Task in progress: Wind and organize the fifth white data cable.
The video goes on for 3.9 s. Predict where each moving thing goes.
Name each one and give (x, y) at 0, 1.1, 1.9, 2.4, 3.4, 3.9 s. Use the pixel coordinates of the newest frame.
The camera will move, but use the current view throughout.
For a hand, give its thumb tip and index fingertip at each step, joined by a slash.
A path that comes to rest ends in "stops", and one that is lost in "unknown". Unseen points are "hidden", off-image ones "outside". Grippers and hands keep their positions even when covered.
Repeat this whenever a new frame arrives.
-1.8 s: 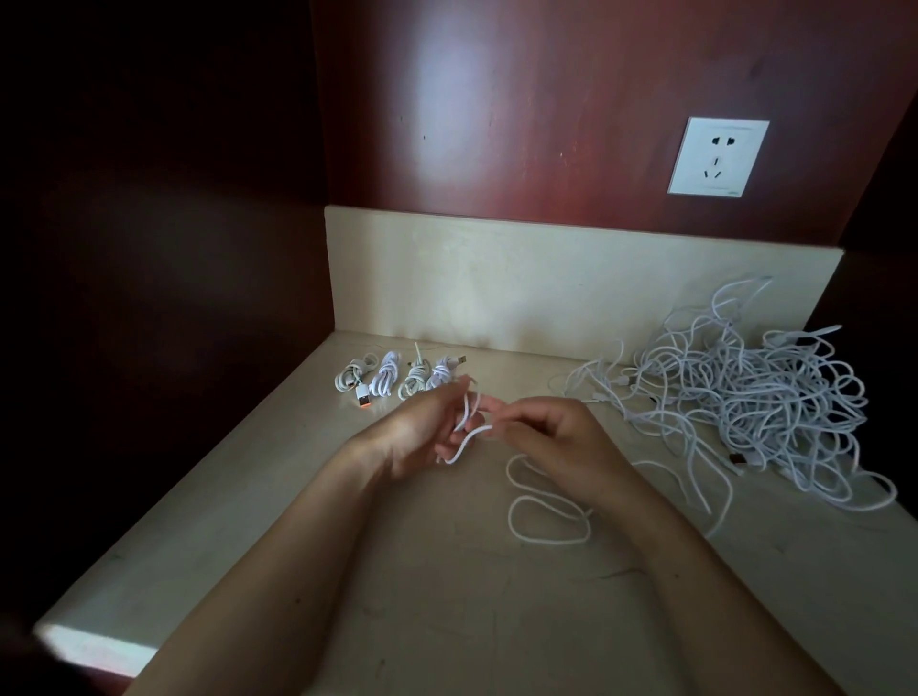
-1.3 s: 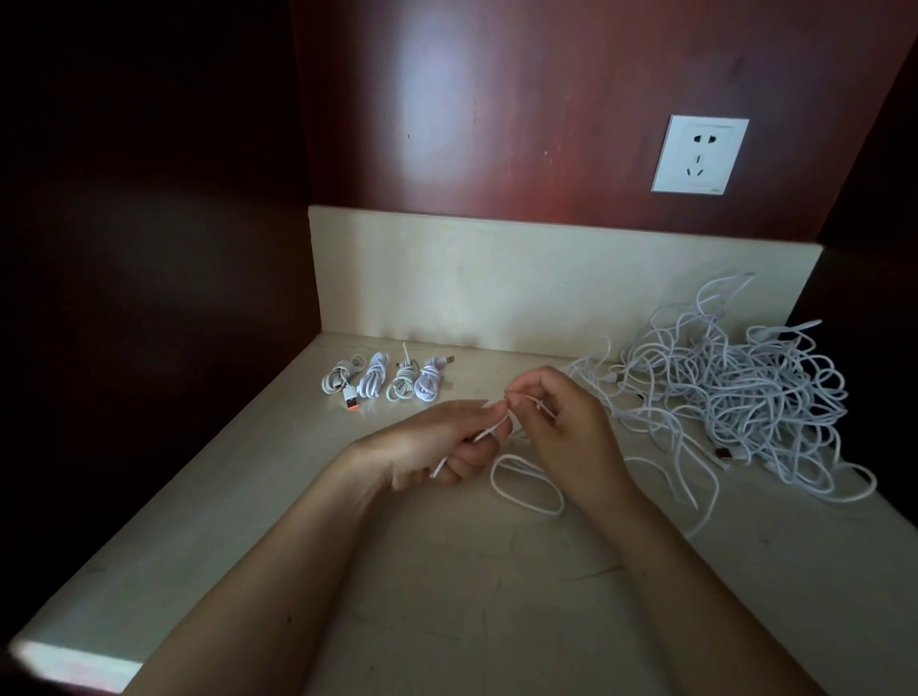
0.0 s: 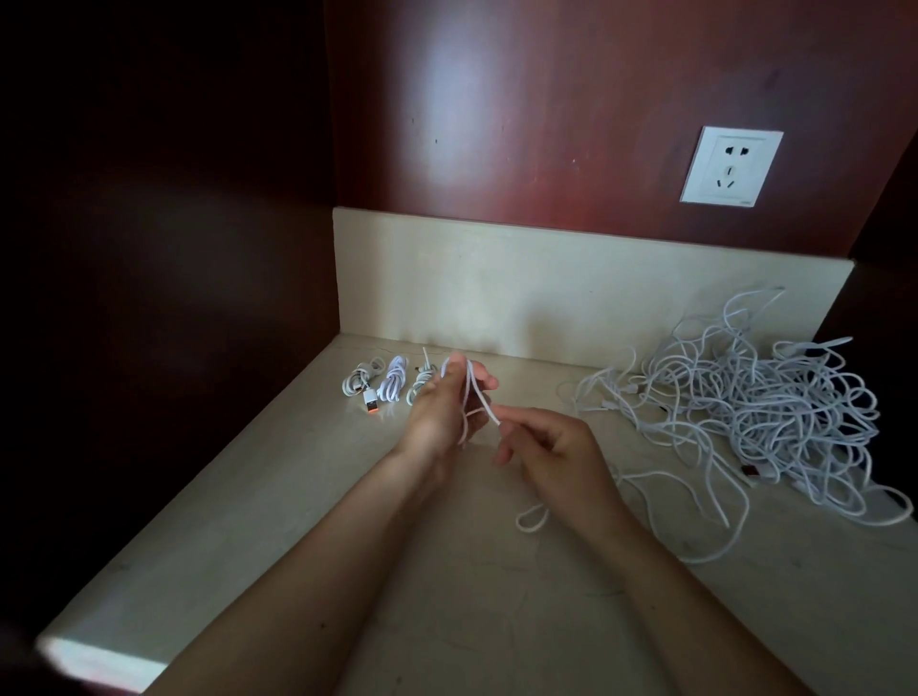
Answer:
white data cable: (476, 402) (492, 436) (509, 405) (472, 408) (511, 440) (504, 400)
left hand: (456, 353)/(483, 382) (503, 386)/(500, 427) (514, 379)/(522, 434) (448, 351)/(480, 375) (528, 406)/(529, 448) (500, 369)/(519, 418)
right hand: (507, 423)/(485, 409) (520, 410)/(499, 429) (533, 407)/(539, 416) (505, 432)/(513, 442) (530, 402)/(543, 416) (527, 409)/(535, 422)

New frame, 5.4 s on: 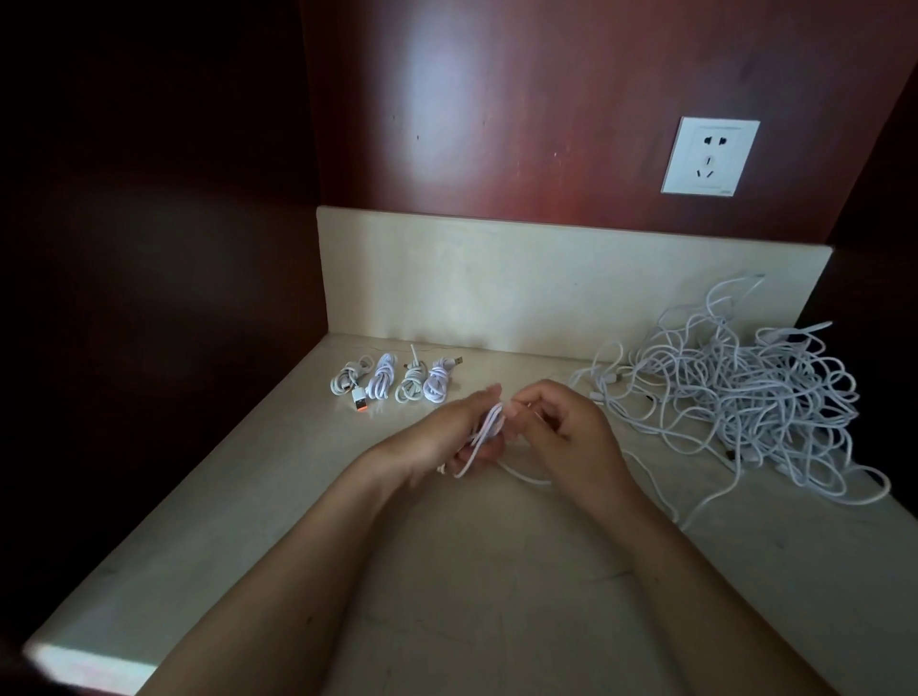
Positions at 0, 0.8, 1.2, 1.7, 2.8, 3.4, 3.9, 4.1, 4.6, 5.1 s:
white data cable: (485, 431) (446, 372) (480, 386) (480, 387) (487, 432) (432, 378) (419, 392) (418, 407) (480, 445) (493, 430)
left hand: (505, 384)/(504, 441) (465, 349)/(487, 376) (497, 371)/(510, 406) (497, 372)/(522, 389) (504, 377)/(509, 444) (421, 332)/(445, 368) (392, 334)/(422, 354) (388, 338)/(406, 368) (507, 367)/(504, 444) (521, 467)/(523, 455)
right hand: (507, 404)/(510, 412) (505, 423)/(538, 350) (523, 401)/(510, 416) (507, 406)/(498, 414) (522, 389)/(513, 408) (490, 422)/(511, 451) (497, 424)/(533, 469) (476, 442)/(516, 471) (504, 403)/(520, 422) (503, 404)/(517, 420)

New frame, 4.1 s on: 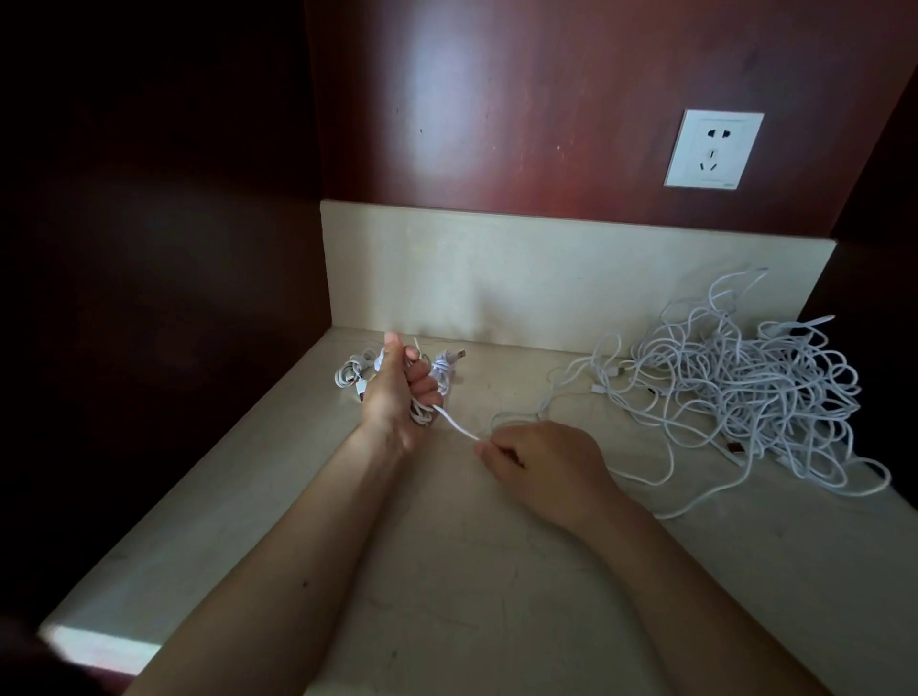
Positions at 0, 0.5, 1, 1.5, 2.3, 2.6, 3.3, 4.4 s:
white data cable: (422, 399) (483, 435) (496, 421) (512, 420) (520, 390) (514, 407) (508, 388) (548, 400)
left hand: (392, 331)/(410, 360) (510, 359)/(507, 435) (523, 457)/(526, 446) (536, 448)/(536, 448) (503, 346)/(493, 380) (508, 365)/(482, 399) (492, 344)/(475, 379) (541, 380)/(540, 398)
right hand: (479, 433)/(518, 462) (507, 394)/(523, 413) (506, 396)/(520, 412) (498, 395)/(509, 396) (530, 365)/(534, 369) (531, 378)/(525, 388) (508, 402)/(493, 415) (559, 357)/(555, 374)

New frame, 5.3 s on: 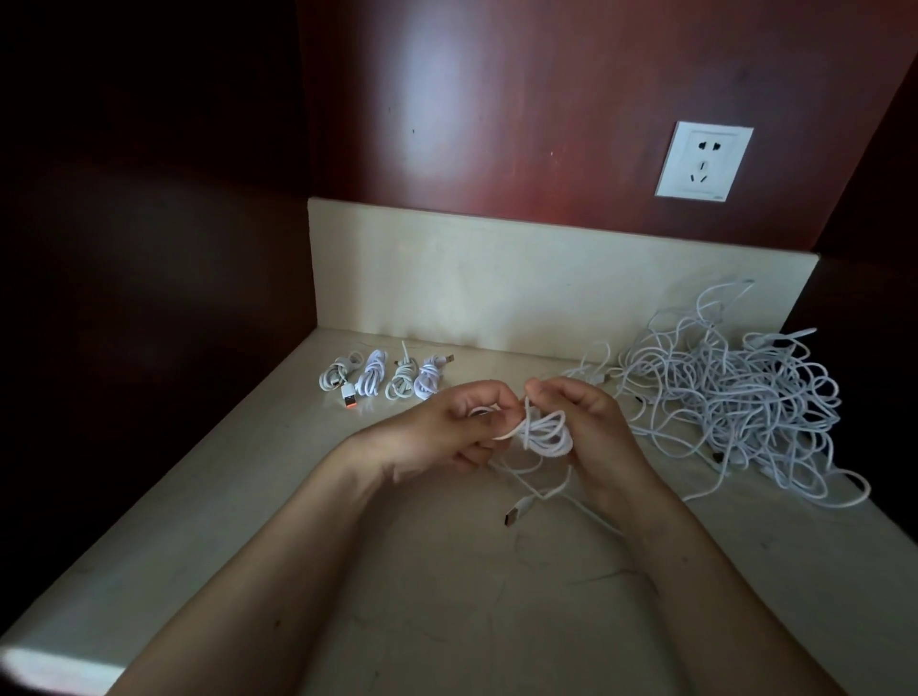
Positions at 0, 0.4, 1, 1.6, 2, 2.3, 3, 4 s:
white data cable: (535, 428) (519, 381) (511, 426) (501, 374) (499, 415) (526, 428) (528, 377) (485, 385)
left hand: (524, 410)/(512, 425) (491, 372)/(491, 383) (496, 409)/(503, 412) (475, 365)/(474, 372) (492, 394)/(488, 399) (512, 402)/(501, 416) (513, 382)/(537, 360) (478, 374)/(483, 367)
right hand: (525, 387)/(524, 400) (514, 395)/(495, 419) (517, 391)/(522, 407) (496, 408)/(480, 417) (522, 393)/(510, 410) (534, 386)/(526, 394) (530, 374)/(518, 397) (517, 393)/(525, 419)

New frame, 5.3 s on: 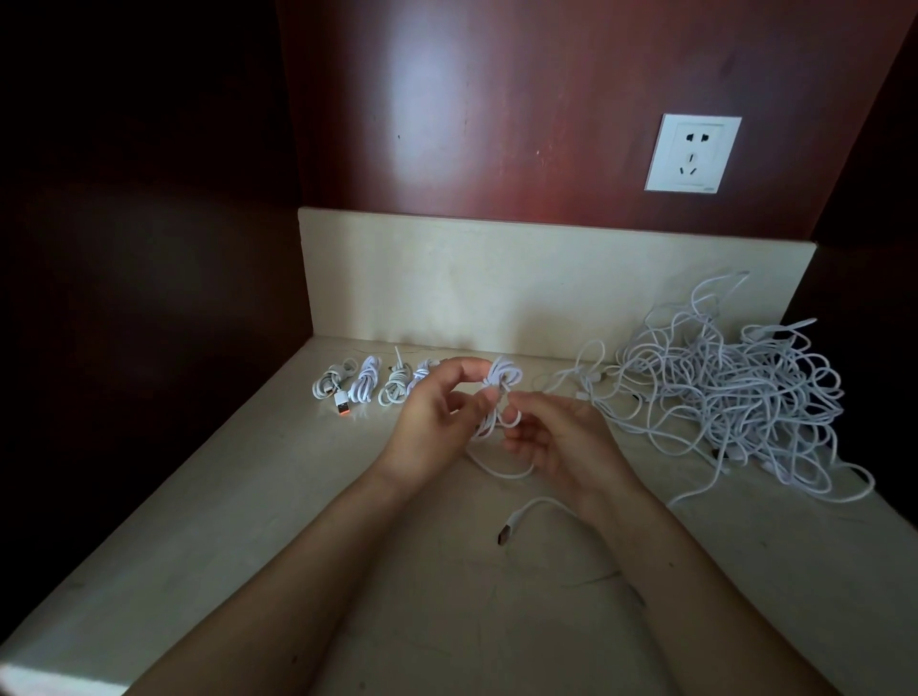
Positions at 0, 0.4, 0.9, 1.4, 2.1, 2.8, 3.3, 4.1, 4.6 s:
white data cable: (498, 390) (503, 391) (507, 403) (505, 400) (511, 427) (476, 403) (457, 385) (480, 390) (480, 390)
left hand: (497, 388)/(498, 371) (497, 395)/(504, 369) (501, 410)/(508, 383) (497, 404)/(509, 380) (502, 441)/(520, 416) (462, 390)/(451, 372) (433, 400)/(455, 359) (452, 420)/(475, 371) (511, 438)/(528, 421)
right hand: (506, 395)/(499, 407) (511, 388)/(507, 410) (511, 397)/(513, 412) (535, 403)/(525, 379) (549, 385)/(541, 388) (482, 411)/(495, 405) (466, 393)/(461, 385) (508, 427)/(482, 395) (600, 454)/(573, 446)

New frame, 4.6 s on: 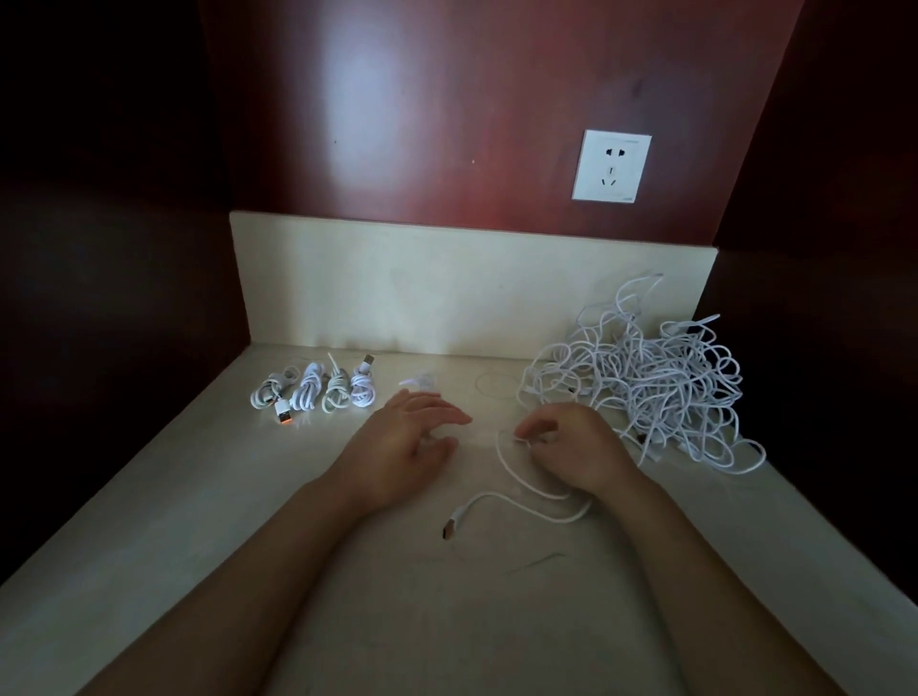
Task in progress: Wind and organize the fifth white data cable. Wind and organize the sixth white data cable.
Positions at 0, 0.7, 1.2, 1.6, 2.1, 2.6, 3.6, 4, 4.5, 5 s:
white data cable: hidden (554, 394) (521, 396) (470, 392) (441, 378) (460, 395) (393, 406) (381, 394) (430, 423) (448, 418)
left hand: (454, 436)/(470, 418) (523, 398)/(549, 375) (491, 381)/(498, 378) (450, 376)/(452, 383) (390, 377)/(403, 376) (452, 391)/(445, 419) (328, 354)/(329, 343) (344, 342)/(378, 358) (435, 393)/(449, 419) (459, 388)/(432, 429)
right hand: (539, 445)/(514, 439) (584, 413)/(559, 408) (562, 412)/(550, 389) (479, 407)/(455, 392) (471, 377)/(468, 389) (467, 389)/(457, 403) (445, 418)/(435, 421) (445, 400)/(436, 411) (455, 394)/(474, 423) (456, 400)/(460, 402)

